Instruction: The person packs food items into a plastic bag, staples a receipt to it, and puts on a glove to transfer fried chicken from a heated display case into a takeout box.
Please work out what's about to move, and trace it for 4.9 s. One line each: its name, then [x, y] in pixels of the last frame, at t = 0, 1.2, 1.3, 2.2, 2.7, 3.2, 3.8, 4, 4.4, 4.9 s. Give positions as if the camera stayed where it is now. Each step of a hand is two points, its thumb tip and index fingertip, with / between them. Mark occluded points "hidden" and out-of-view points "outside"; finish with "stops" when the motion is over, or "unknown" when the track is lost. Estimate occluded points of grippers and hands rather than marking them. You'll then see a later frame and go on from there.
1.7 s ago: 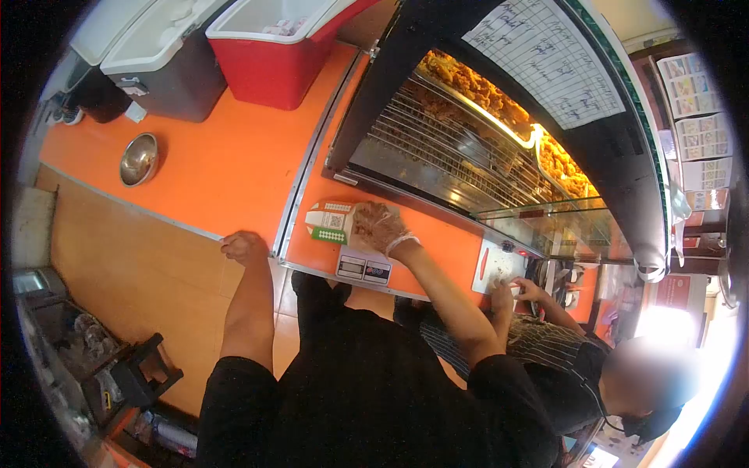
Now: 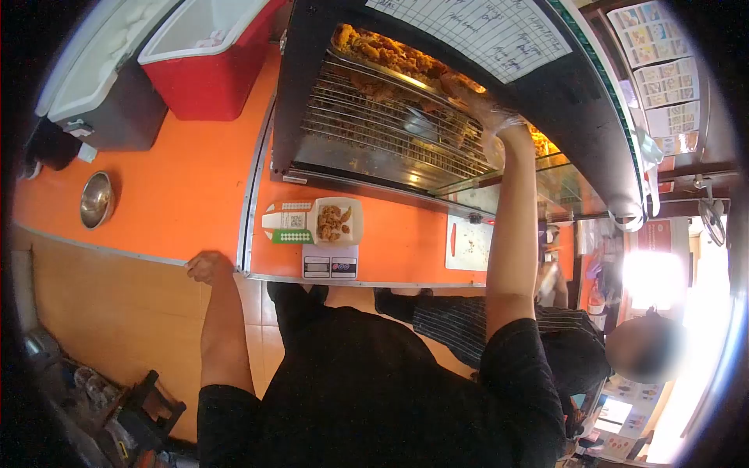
large fried chicken piece: hidden [360, 211] [359, 212] [411, 229] [368, 218] [347, 214] [348, 211] [347, 209] [350, 215] [349, 217]
left hand: [192, 253]/[193, 263] [186, 261]/[197, 267] [190, 256]/[195, 266] [191, 260]/[196, 270] [219, 254]/[213, 252] [349, 224]/[334, 209] [349, 213]/[340, 206] [345, 211]/[338, 204] [345, 206]/[343, 211] [338, 205]/[342, 216]
right hand: [445, 83]/[459, 66] [358, 211]/[359, 203] [356, 210]/[359, 201] [407, 225]/[403, 221] [370, 215]/[372, 211] [356, 211]/[357, 204] [350, 211]/[354, 207] [350, 208]/[351, 205] [358, 210]/[354, 207] [362, 210]/[352, 207]

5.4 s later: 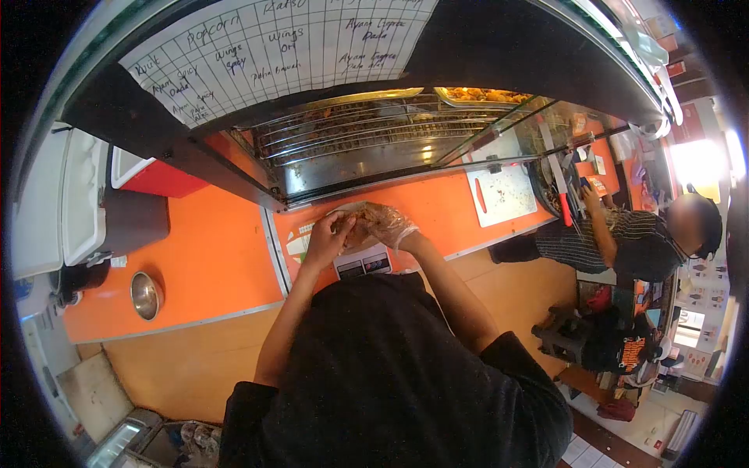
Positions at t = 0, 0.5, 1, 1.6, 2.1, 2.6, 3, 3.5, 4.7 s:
large fried chicken piece: [357, 222] [358, 223] [411, 104] hidden hidden hidden hidden hidden hidden
left hand: [355, 216]/[352, 215] [354, 214]/[350, 209] [292, 251]/[303, 254] [318, 351]/[325, 345] [320, 326]/[329, 319] [297, 343]/[313, 333] [330, 338]/[340, 349] [308, 339]/[320, 342] [314, 333]/[327, 335]
right hand: [361, 219]/[359, 210] [362, 224]/[357, 210] [419, 112]/[430, 86] [419, 12]/outside [331, 23]/[339, 2] [306, 27]/[314, 4] [292, 39]/[299, 14] [293, 39]/[299, 15] [314, 41]/[317, 18]

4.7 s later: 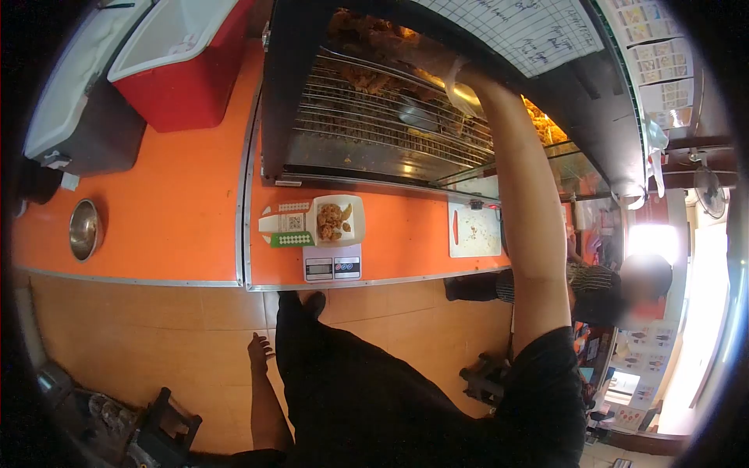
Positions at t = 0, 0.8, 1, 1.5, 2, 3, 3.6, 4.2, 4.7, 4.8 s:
handful of fried chicken pieces: hidden hidden hidden [425, 87] [349, 217] [332, 226] stops
left hand: [254, 329]/[266, 335] [271, 350]/[281, 352] [264, 345]/[276, 345] [241, 308]/[258, 308] [251, 332]/[266, 338] [249, 320]/[265, 322] [244, 311]/[259, 313] stops
right hand: [410, 21]/[417, 5] [451, 39]/[461, 19] [449, 23]/[445, 15] [431, 62]/[416, 68] [354, 206]/[350, 201] [396, 40]/[407, 20] [375, 23]/[385, 19] [395, 22]/[407, 7] [403, 36]/[415, 12] [402, 43]/[409, 15]

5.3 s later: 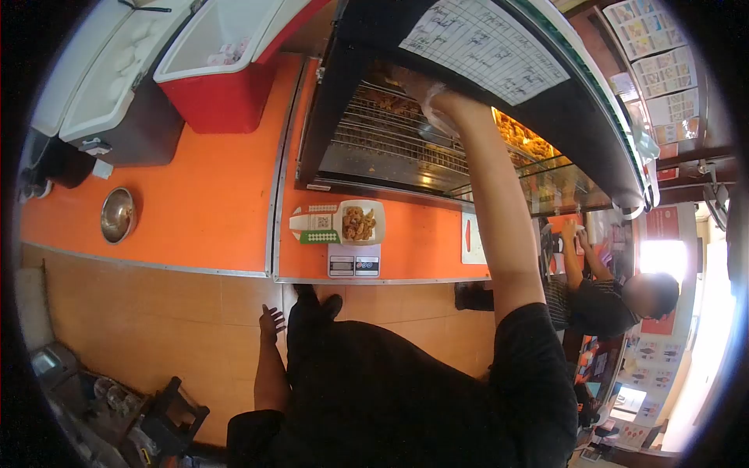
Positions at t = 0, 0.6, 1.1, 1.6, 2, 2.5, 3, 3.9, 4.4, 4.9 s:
small bunch of fried chicken pieces: hidden hidden [413, 140] [362, 219] stops
left hand: [263, 300]/[276, 305] [264, 307]/[278, 312] [261, 305]/[275, 310] [262, 315]/[275, 320] [262, 317]/[276, 321] [263, 314]/[276, 318] [276, 329]/[289, 334] [272, 319]/[288, 322] stops
right hand: [413, 60]/[414, 42] [423, 65]/[423, 48] [423, 146]/[406, 128] [359, 213]/[358, 206] [373, 221]/[362, 210] [404, 201]/[400, 193] [512, 150]/[514, 129] [425, 72]/[430, 48] [442, 79]/[446, 55] [387, 191]/[376, 179]

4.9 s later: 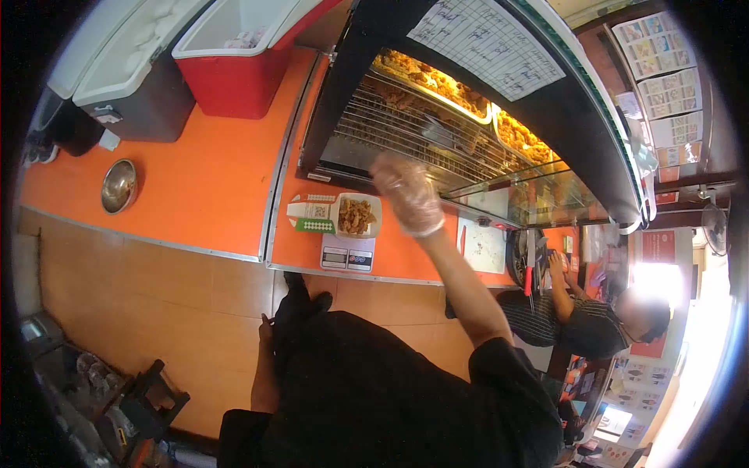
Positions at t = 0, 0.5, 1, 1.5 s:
small fried chicken piece: [383, 171] [359, 215] stops
right hand: [386, 180]/[376, 167] [375, 209]/[366, 199] [434, 87]/[444, 69] [429, 52]/[431, 32]

